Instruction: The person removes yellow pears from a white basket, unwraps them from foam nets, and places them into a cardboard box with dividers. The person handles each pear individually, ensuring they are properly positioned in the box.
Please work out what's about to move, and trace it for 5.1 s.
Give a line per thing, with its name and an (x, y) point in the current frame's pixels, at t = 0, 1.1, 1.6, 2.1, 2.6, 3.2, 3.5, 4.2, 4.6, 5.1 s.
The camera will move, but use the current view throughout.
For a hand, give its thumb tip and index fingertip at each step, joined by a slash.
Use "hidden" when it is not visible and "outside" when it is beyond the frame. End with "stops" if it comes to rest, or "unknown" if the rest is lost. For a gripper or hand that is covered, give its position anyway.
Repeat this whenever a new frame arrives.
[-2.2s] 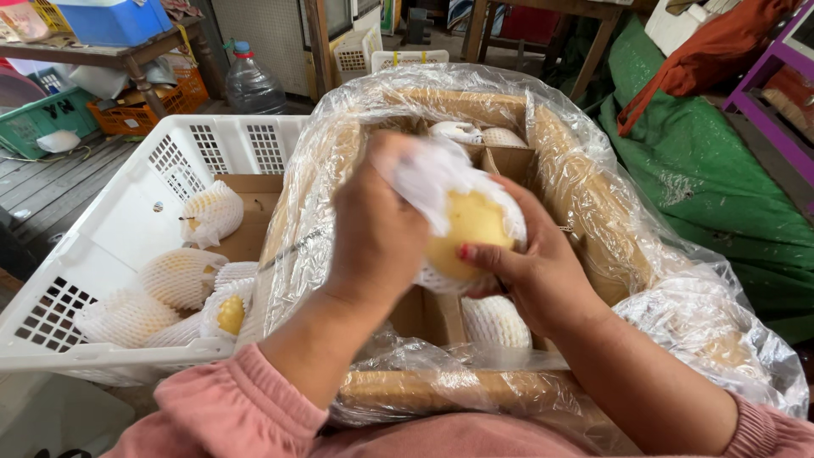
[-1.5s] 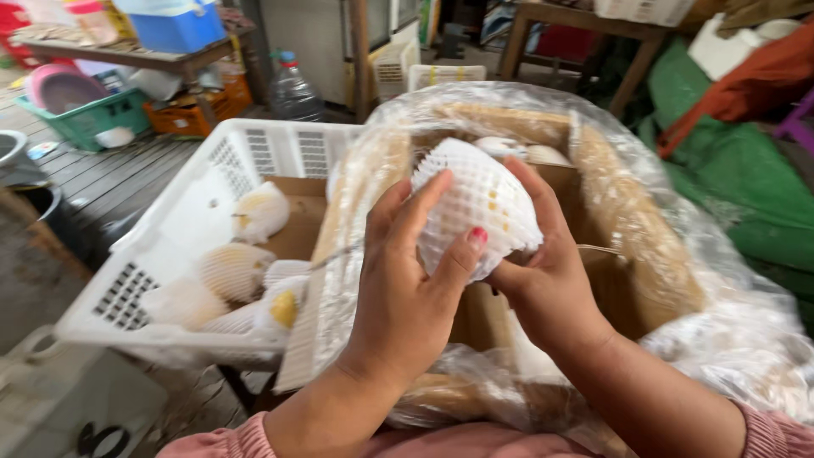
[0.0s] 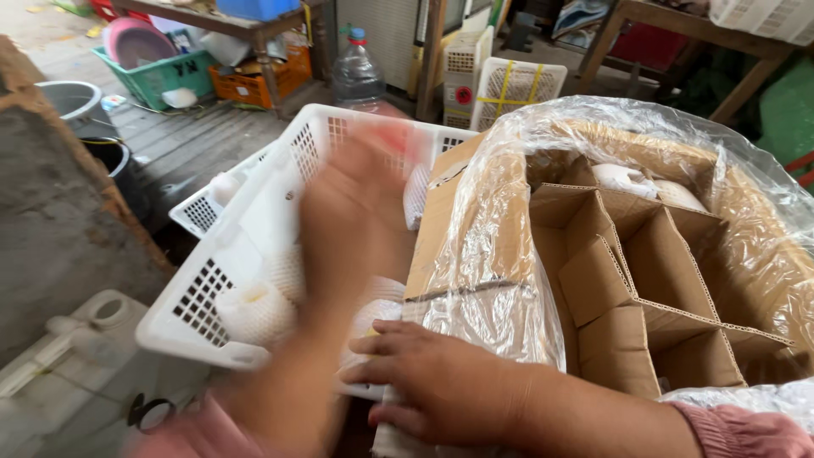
yellow pear: hidden outside outside (727, 376) (741, 332) (727, 314) (740, 297) (710, 314) (748, 324) (712, 312)
white foam net with tissue lining: hidden outside outside (727, 376) (741, 332) (727, 314) (740, 297) (710, 314) (748, 324) (714, 306)
cardboard divider grid: (642, 293) (753, 341) (797, 369) outside stops
left hand: (389, 153)/(400, 148) (688, 433)/(698, 439) (670, 396)/(670, 395) (703, 325)/(684, 316) (754, 341)/(663, 261) (705, 302)/(667, 243) (743, 369)/(698, 229) (662, 267)/(621, 288) (711, 297)/(692, 260) (675, 302)/(671, 265)
right hand: (388, 423)/(358, 377) outside/(700, 453) outside/(624, 422) (717, 390)/(715, 320) (770, 295)/(680, 286) (724, 321)/(720, 252) (781, 288)/(686, 271) (746, 290)/(669, 282) (769, 284)/(687, 276) (718, 314)/(725, 257)

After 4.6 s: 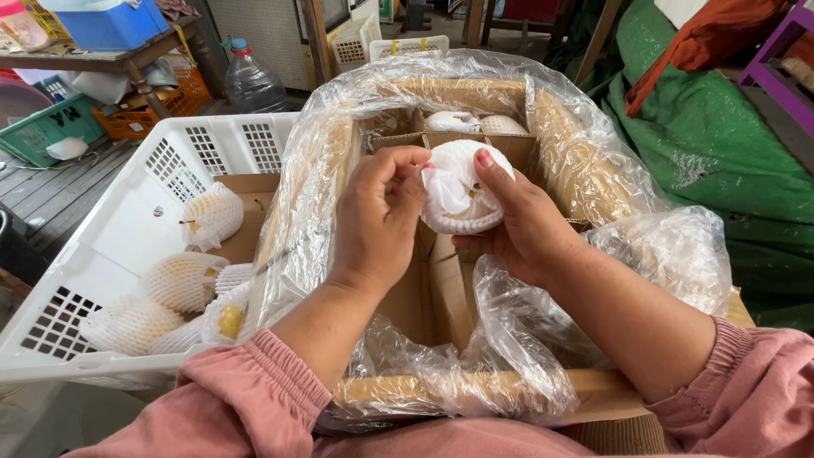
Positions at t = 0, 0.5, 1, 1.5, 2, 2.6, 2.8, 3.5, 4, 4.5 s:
yellow pear: (464, 187) (453, 188) (455, 201) (458, 201) (492, 175) (471, 178) (428, 182) (464, 186) (484, 174) (470, 179)
white foam net with tissue lining: (464, 187) (453, 183) (455, 195) (435, 213) (453, 244) (485, 238) (481, 183) (473, 248) (472, 234) (468, 234)
left hand: (432, 173)/(426, 150) (429, 189)/(421, 160) (427, 177)/(428, 162) (394, 167)/(411, 174) (429, 220)/(417, 221) (474, 203)/(440, 139) (472, 202)/(409, 128) (466, 206)/(426, 145) (391, 166)/(397, 167) (408, 173)/(406, 144)
right hand: (486, 154)/(454, 170) (467, 190)/(487, 148) (442, 223)/(467, 160) (444, 218)/(462, 168) (543, 136)/(458, 157) (522, 136)/(459, 155) (520, 149)/(464, 161) (515, 147)/(447, 171) (516, 152)/(457, 155) (481, 171)/(451, 175)

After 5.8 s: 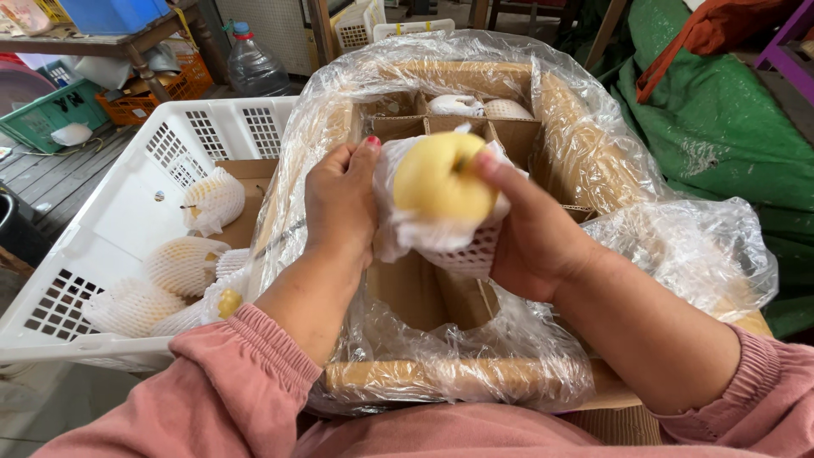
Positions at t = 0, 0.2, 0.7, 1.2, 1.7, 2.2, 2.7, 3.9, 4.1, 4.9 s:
yellow pear: (445, 184) (485, 145) (469, 161) (512, 143) (454, 174) (453, 161) (375, 142) (315, 141) (356, 138) (475, 159)
white foam net with tissue lining: (452, 239) (455, 218) (478, 228) (456, 191) (502, 176) (498, 170) (472, 203) (475, 188) (484, 175) (474, 242)
left hand: (372, 141)/(388, 160) (385, 145)/(397, 169) (446, 190)/(442, 161) (448, 250)/(446, 251) (469, 219)/(440, 113) (474, 206)/(426, 110) (312, 127)/(396, 147) (315, 133)/(377, 150) (295, 104)/(377, 123) (486, 220)/(453, 107)
right hand: (489, 153)/(434, 175) (553, 118)/(447, 147) (517, 130)/(442, 163) (572, 119)/(473, 134) (472, 159)/(446, 160) (514, 134)/(461, 143) (529, 140)/(461, 160) (495, 170)/(464, 174) (493, 176)/(475, 182) (544, 128)/(463, 145)

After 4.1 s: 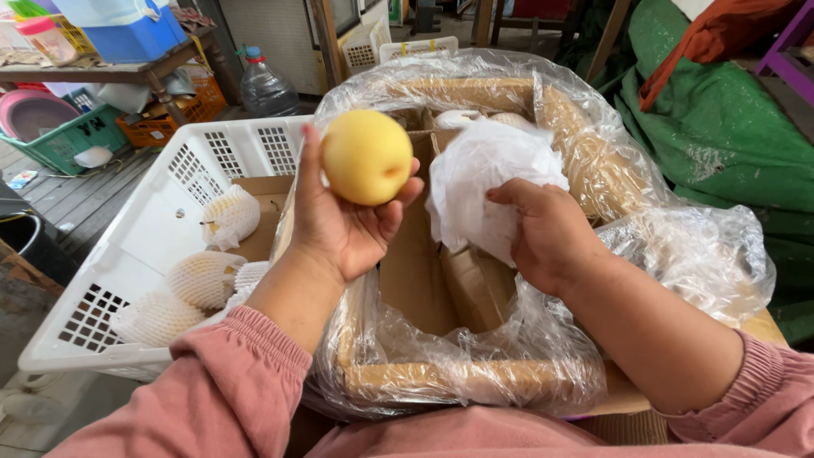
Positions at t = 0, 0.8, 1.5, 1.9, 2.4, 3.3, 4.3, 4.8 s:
yellow pear: (366, 156) (483, 174) (484, 185) (469, 198) (433, 180) (530, 162) (492, 198) (495, 196)
white foam net with tissue lining: (490, 188) (483, 254) (491, 256) (509, 196) (483, 204) (476, 214) (436, 247) (431, 235)
left hand: (309, 126)/(385, 141) (491, 232)/(457, 127) (493, 240)/(471, 156) (472, 247)/(453, 142) (437, 183)/(425, 158) (394, 170)/(407, 166) (456, 225)/(473, 220) (420, 196)/(434, 191)
right hand: (498, 189)/(481, 195) (544, 143)/(468, 160) (525, 161)/(464, 179) (536, 149)/(461, 169) (518, 156)/(461, 179) (591, 126)/(486, 140) (561, 162)/(456, 175) (560, 160)/(455, 175)

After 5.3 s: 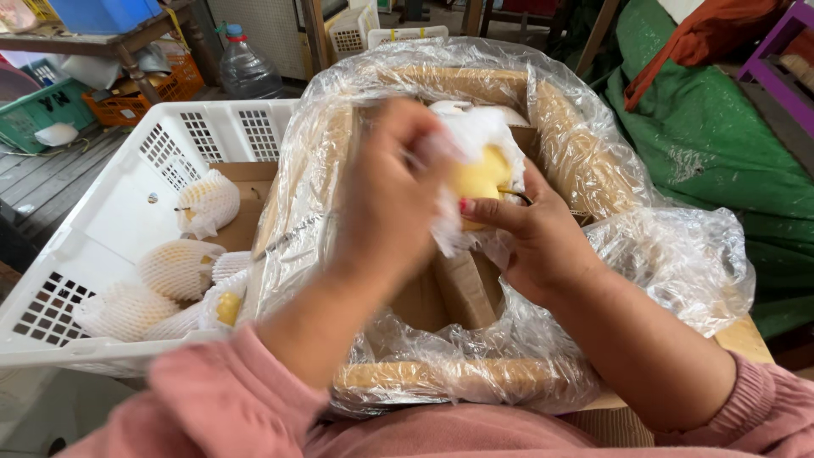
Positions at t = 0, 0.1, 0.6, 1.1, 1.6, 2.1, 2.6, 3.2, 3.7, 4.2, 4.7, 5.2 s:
yellow pear: (481, 181) (493, 176) (433, 187) (235, 141) (241, 165) (247, 184) stops
white foam net with tissue lining: (471, 153) (478, 162) (432, 170) (230, 128) (239, 159) (247, 184) stops
yellow pear in tissue paper: (455, 109) (455, 109) (455, 109) (455, 109) (455, 109) (455, 109) (447, 106) (442, 103) (432, 110) (443, 65) (537, 26) (475, 167)
white foam net: (455, 109) (455, 109) (455, 109) (455, 109) (455, 109) (455, 109) (447, 106) (442, 103) (432, 110) (443, 65) (537, 26) (475, 167)
cardboard divider grid: (460, 277) (460, 277) (460, 277) (473, 211) (467, 213) (473, 205) (453, 219) (458, 209) stops
left hand: (446, 144)/(440, 142) (501, 204)/(489, 186) (405, 150)/(431, 157) (174, 118)/(234, 117) (250, 141)/(234, 141) (437, 196)/(428, 149) (419, 242)/(414, 206) (388, 230)/(359, 160) (382, 231)/(364, 165) (384, 228)/(370, 164) (383, 202)/(375, 134) (495, 192)/(446, 118)
right hand: (470, 209)/(475, 152) (484, 208)/(500, 135) (436, 254)/(474, 135) (419, 349)/(398, 297) (423, 354)/(400, 304) (432, 328)/(447, 304) (436, 246)/(421, 238) (445, 112)/(452, 93) (433, 128)/(445, 94) (436, 98)/(457, 38) outside (555, 129)/(464, 165)

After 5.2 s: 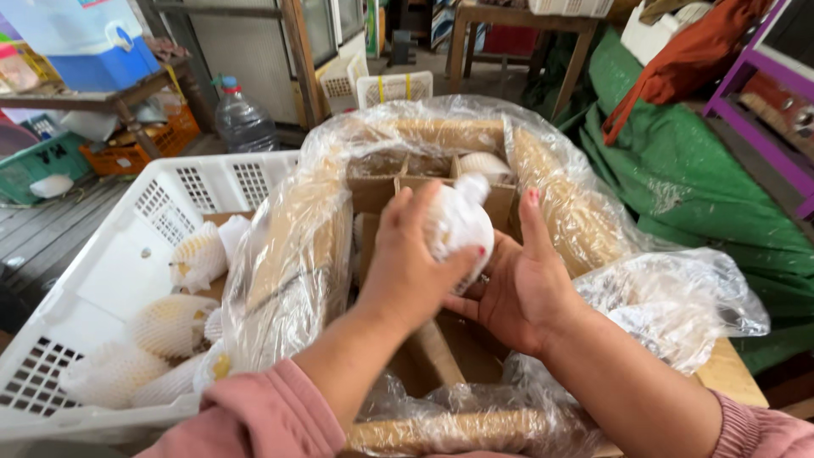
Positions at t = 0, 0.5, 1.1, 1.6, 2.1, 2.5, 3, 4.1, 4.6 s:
yellow pear in tissue paper: (458, 232) (458, 225) (453, 239) (515, 208) (545, 195) (533, 199) (447, 217) (463, 244) (483, 233)
white foam net: (458, 232) (458, 225) (450, 245) (447, 246) (450, 226) (459, 253) (465, 287) (463, 310) (460, 291)
left hand: (480, 250)/(431, 181) (437, 231)/(422, 184) (394, 202)/(418, 194) (408, 233)/(425, 244) (383, 211)/(392, 196) (422, 249)/(429, 231) (472, 261)/(410, 173) (455, 260)/(427, 219) (392, 210)/(383, 173)
right hand: (531, 193)/(450, 222) (485, 223)/(468, 217) (469, 235)/(456, 222) (589, 180)/(467, 191) (621, 178)/(498, 178) (603, 175)/(492, 175) (499, 219)/(460, 218) (508, 199)/(437, 221) (536, 203)/(458, 208)

